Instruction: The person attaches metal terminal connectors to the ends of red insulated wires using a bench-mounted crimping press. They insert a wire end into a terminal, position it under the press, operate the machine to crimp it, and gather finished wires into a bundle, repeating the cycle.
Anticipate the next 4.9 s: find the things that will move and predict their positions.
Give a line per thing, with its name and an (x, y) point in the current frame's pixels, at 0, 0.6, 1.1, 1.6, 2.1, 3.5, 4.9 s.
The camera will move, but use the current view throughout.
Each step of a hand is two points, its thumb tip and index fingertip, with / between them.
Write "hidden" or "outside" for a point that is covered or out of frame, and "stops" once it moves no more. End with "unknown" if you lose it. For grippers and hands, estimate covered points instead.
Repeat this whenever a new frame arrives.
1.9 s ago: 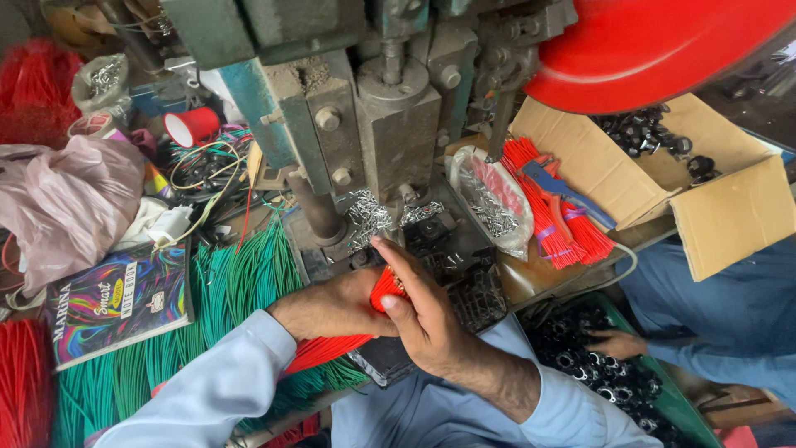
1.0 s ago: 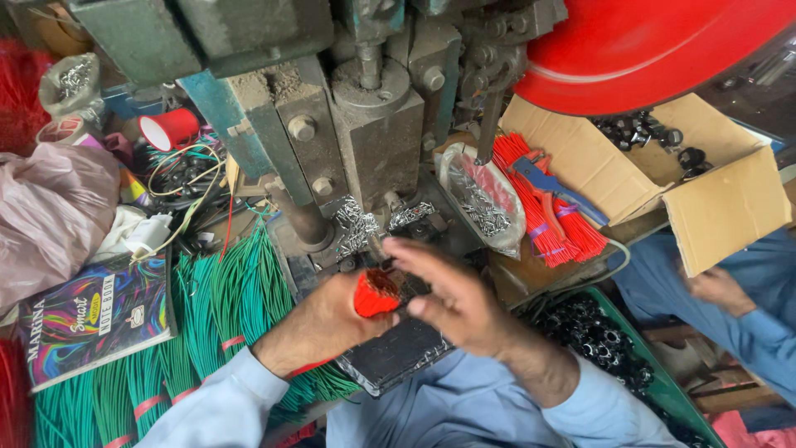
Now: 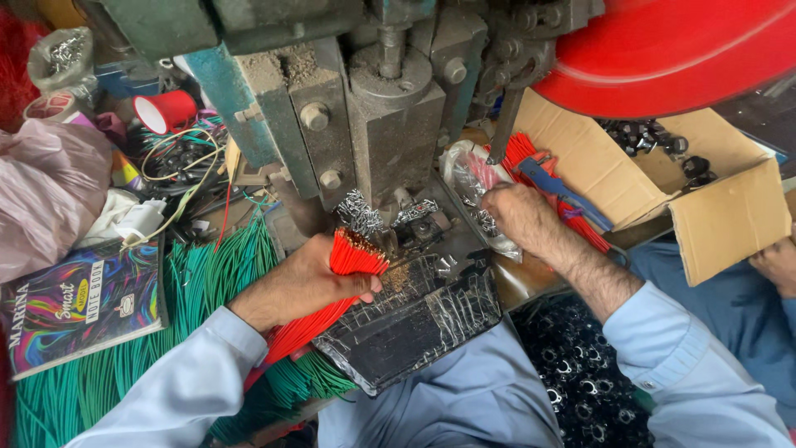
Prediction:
bundle of red wires: (318, 320) (320, 309) (322, 303) (323, 300) (330, 285) (337, 288) (337, 286)
handful of small metal terminals: (486, 209) (442, 274) (441, 278) (436, 271) stops
left hand: (374, 286)/(378, 282) (370, 270)/(376, 265) (370, 266)/(376, 258) (370, 267)/(377, 260) (370, 252)/(377, 246) (374, 248)/(381, 238) (377, 248)/(383, 233)
right hand: (488, 208)/(474, 202) (451, 276)/(446, 271) (454, 283)/(452, 276) (455, 282)/(456, 276) (450, 286)/(451, 280) (414, 237)/(419, 239) (414, 238)/(420, 240)

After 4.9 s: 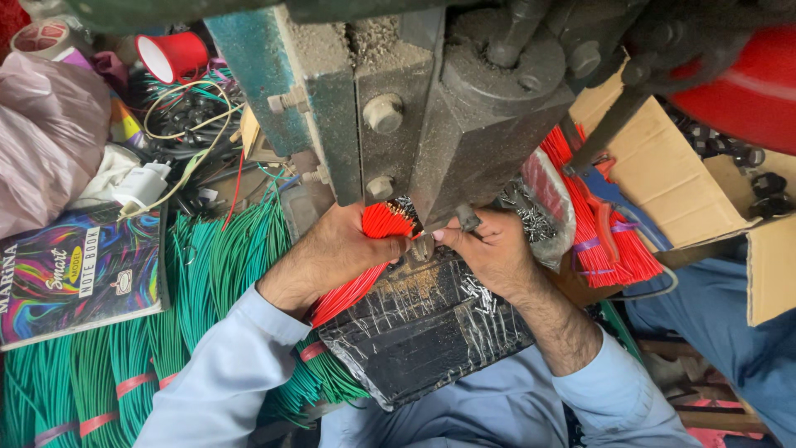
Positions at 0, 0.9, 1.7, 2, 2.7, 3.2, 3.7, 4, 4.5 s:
left hand: (404, 249)/(411, 231) (407, 259)/(412, 251) (404, 249)/(410, 234) (399, 249)/(406, 240) (403, 252)/(409, 247) (404, 252)/(404, 252) (402, 248)/(409, 245) stops
right hand: (442, 236)/(448, 239) (493, 269)/(492, 261) (443, 237)/(448, 236) (441, 236)/(445, 238) (483, 256)/(475, 247) (487, 257)/(486, 249) (446, 234)/(445, 232) (441, 235)/(443, 235) (452, 256)/(446, 246)

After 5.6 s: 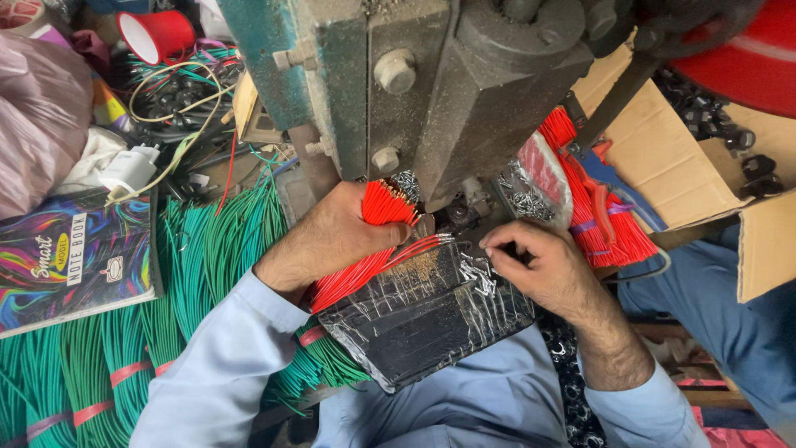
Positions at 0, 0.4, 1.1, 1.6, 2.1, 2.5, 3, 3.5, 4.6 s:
right hand: (491, 254)/(491, 241) (474, 220)/(464, 211) (438, 218)/(440, 216) (442, 217)/(443, 218) (473, 256)/(465, 244) (476, 233)/(471, 218) (440, 215)/(441, 214) (440, 214)/(438, 214) (476, 229)/(471, 220)

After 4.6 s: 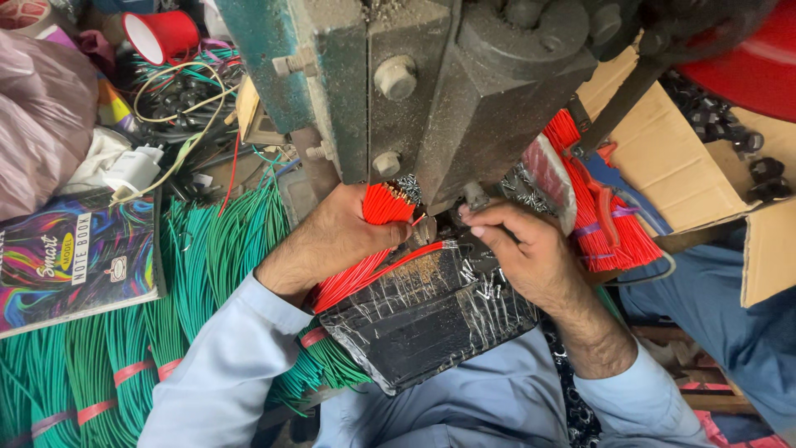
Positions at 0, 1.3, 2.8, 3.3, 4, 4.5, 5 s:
right hand: (480, 231)/(474, 222) (449, 235)/(442, 225) (441, 222)/(442, 225) (441, 220)/(444, 224) (475, 244)/(472, 236) (442, 220)/(444, 218) (445, 220)/(442, 219)

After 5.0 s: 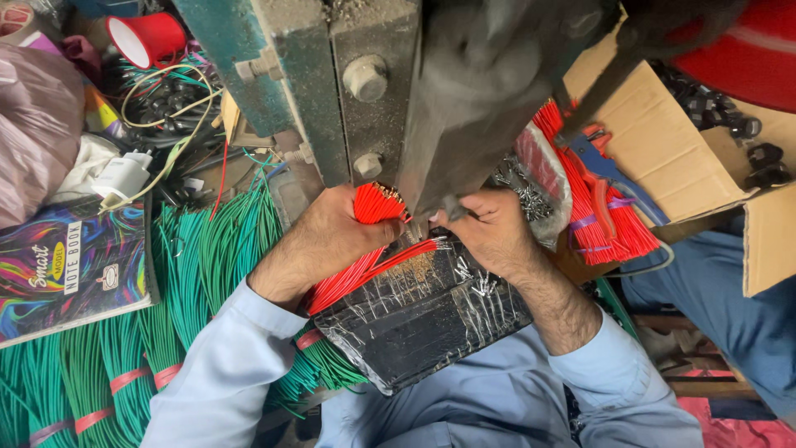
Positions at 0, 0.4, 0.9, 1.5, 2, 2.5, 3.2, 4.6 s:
right hand: (440, 216)/(437, 215) (463, 244)/(458, 233) (470, 226)/(466, 218) (435, 215)/(437, 216) (435, 214)/(437, 217) (434, 216)/(433, 216) (473, 262)/(472, 251) (454, 236)/(445, 226)

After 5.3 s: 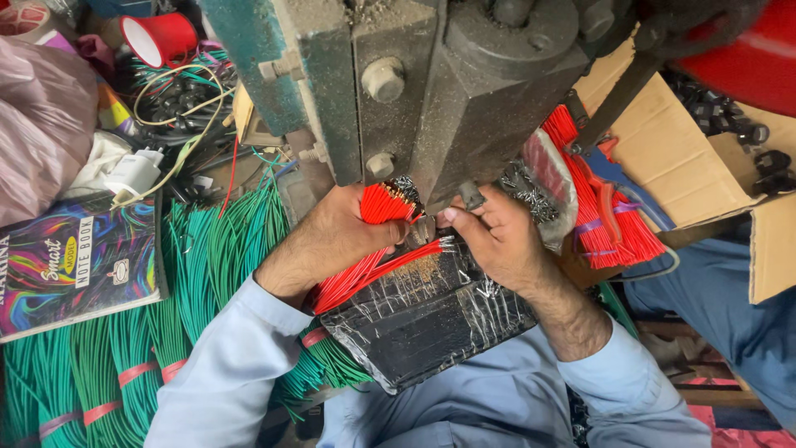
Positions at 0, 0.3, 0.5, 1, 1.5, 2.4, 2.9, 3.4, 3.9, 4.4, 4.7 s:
right hand: (455, 214)/(450, 205) (442, 219)/(445, 221) (443, 217)/(442, 217) (477, 266)/(469, 257) (476, 231)/(470, 224) (443, 225)/(437, 218) (489, 251)/(486, 242) (488, 228)/(473, 218) (452, 211)/(446, 203) (441, 217)/(438, 214) (441, 219)/(438, 218)

